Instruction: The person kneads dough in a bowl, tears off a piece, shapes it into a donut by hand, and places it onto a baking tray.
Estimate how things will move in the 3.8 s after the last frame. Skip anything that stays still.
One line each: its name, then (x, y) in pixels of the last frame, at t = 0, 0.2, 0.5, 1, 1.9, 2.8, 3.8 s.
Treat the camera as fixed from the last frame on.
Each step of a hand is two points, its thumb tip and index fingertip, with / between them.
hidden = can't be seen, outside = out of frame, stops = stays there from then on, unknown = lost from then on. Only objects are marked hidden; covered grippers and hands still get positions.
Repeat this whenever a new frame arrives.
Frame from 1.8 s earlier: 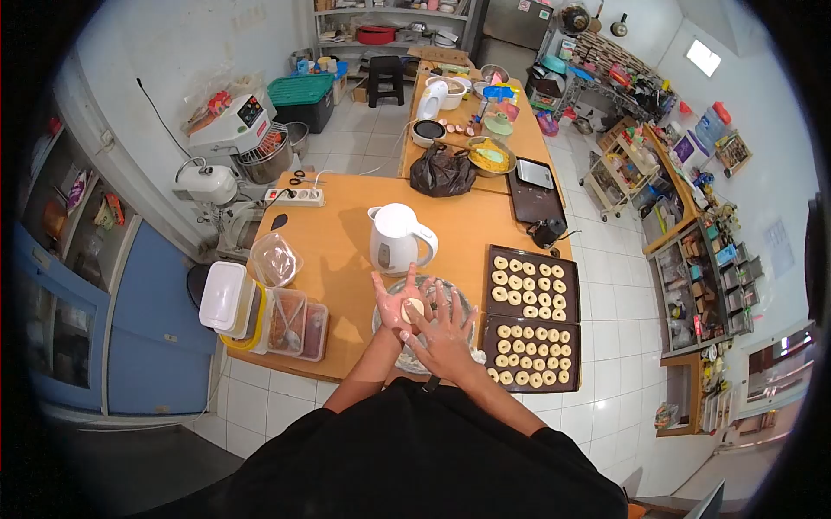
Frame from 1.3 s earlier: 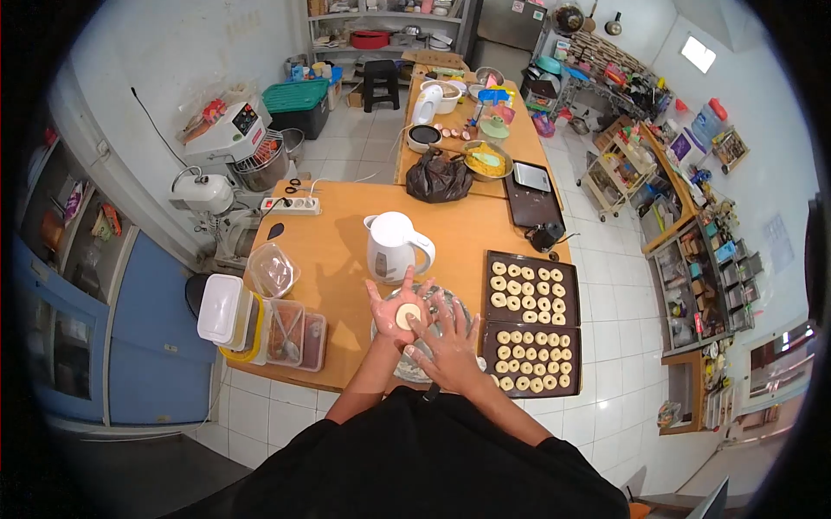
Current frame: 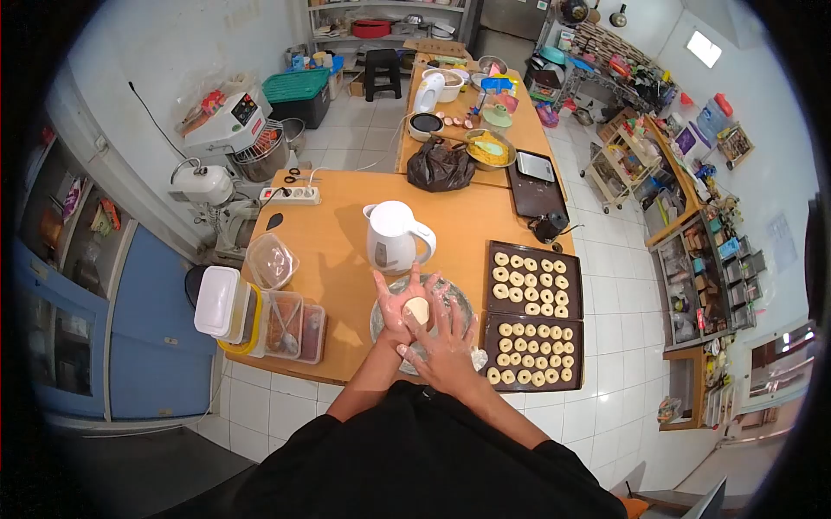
small piece of dough: (417, 310) (410, 308) (411, 309) (413, 312) (404, 309) (415, 310) (422, 335)
left hand: (371, 271)/(421, 256) (364, 269)/(418, 252) (366, 268)/(421, 251) (370, 270)/(424, 254) (358, 272)/(412, 253) (371, 271)/(423, 258) (389, 272)/(439, 268)
right hand: (404, 346)/(409, 311) (411, 351)/(413, 316) (420, 347)/(422, 312) (415, 338)/(426, 303) (399, 352)/(404, 312) (406, 335)/(414, 301) (431, 338)/(431, 325)

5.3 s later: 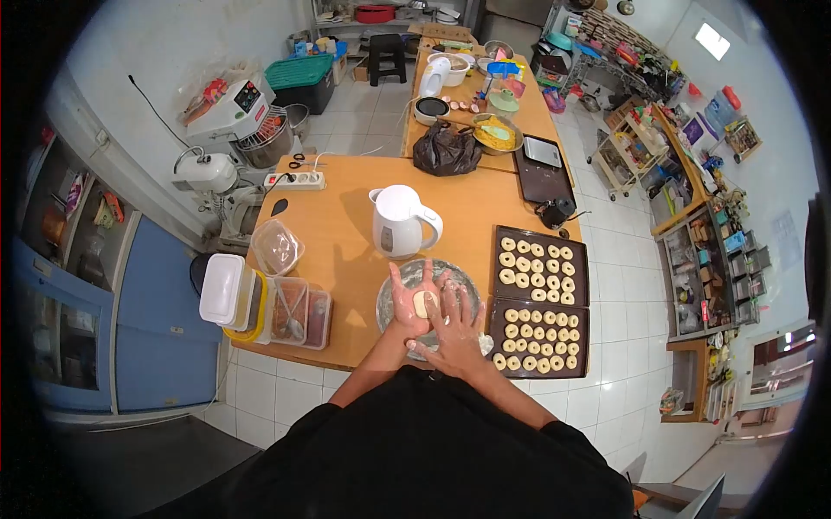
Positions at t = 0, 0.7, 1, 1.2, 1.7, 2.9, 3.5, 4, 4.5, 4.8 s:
small piece of dough: (426, 304) (419, 304) (418, 306) (418, 306) (417, 307) (415, 299) (418, 301) (417, 304) (404, 298) (404, 303)
left hand: (388, 263)/(434, 254) (381, 265)/(433, 254) (379, 265)/(432, 253) (380, 265)/(433, 253) (384, 265)/(433, 254) (375, 262)/(428, 247) (376, 257)/(432, 242) (371, 257)/(426, 239) (358, 259)/(416, 237) (361, 266)/(416, 247)
right hand: (415, 338)/(430, 293) (419, 345)/(419, 308) (426, 347)/(423, 309) (426, 343)/(425, 307) (417, 327)/(430, 288) (410, 342)/(413, 306) (420, 337)/(423, 305) (418, 337)/(421, 301) (411, 333)/(410, 294) (412, 339)/(407, 298)

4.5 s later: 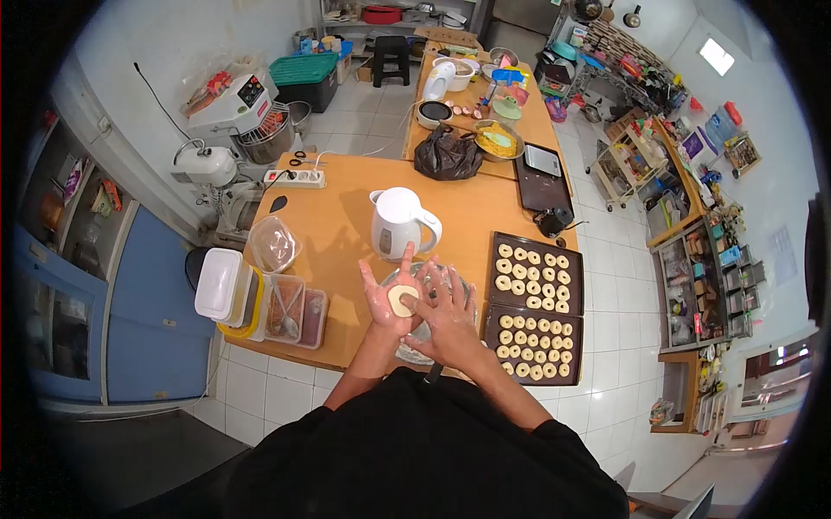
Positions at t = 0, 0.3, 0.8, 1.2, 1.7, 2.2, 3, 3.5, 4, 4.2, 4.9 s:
small piece of dough: (403, 301) (402, 305) (403, 306) (415, 302) (433, 319) (437, 294) (426, 297) (433, 298) (435, 302) stops
left hand: (358, 259)/(416, 240) (360, 267)/(416, 250) (361, 265)/(415, 251) (370, 264)/(421, 250) (396, 268)/(442, 269) (430, 298)/(431, 291) (425, 300)/(419, 279) (425, 299)/(423, 285) (411, 291)/(422, 283) (418, 296)/(421, 282) (422, 303)/(422, 287)
right hand: (409, 336)/(409, 297) (409, 342)/(406, 301) (409, 340)/(405, 301) (420, 336)/(419, 301) (433, 344)/(431, 313) (439, 299)/(434, 295) (431, 301)/(432, 294) (442, 296)/(441, 286) (438, 298)/(438, 290) (435, 303)/(434, 295) (438, 303)/(436, 297)

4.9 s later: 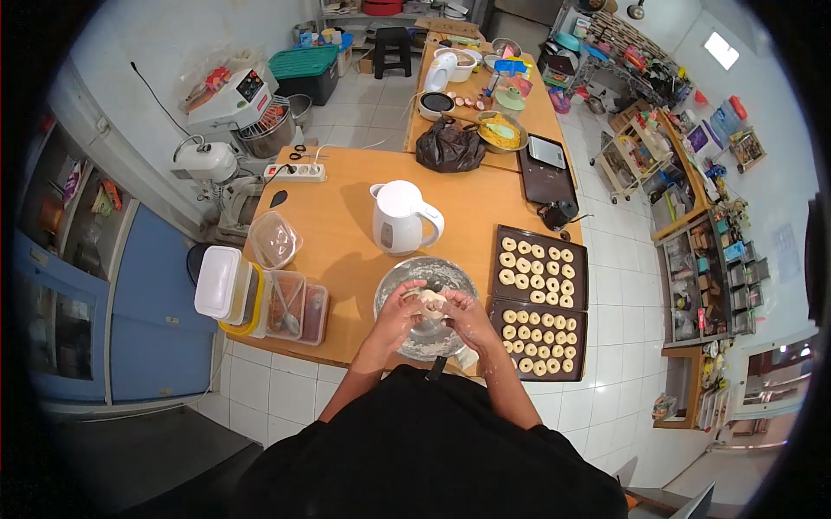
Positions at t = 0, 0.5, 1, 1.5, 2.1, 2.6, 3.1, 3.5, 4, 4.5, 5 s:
small piece of dough: (432, 302) (429, 304) (425, 306) (414, 303) (414, 299) (436, 295) (492, 286) (524, 286) (528, 288) (522, 294) (521, 294)
left hand: (424, 299)/(423, 283) (416, 304)/(420, 290) (417, 303)/(422, 298) (409, 303)/(417, 296) (404, 300)/(407, 295) (430, 293)/(433, 283) (483, 282)/(486, 274) (518, 279)/(521, 274) (523, 284)/(526, 277) (518, 292)/(517, 286) (519, 290)/(517, 284)
right hand: (440, 300)/(437, 293) (439, 303)/(436, 293) (433, 302)/(429, 288) (424, 303)/(419, 289) (424, 297)/(420, 288) (448, 291)/(443, 283) (503, 286)/(501, 278) (534, 284)/(533, 279) (536, 287)/(535, 283) (529, 291)/(529, 289) (529, 292)/(529, 289)

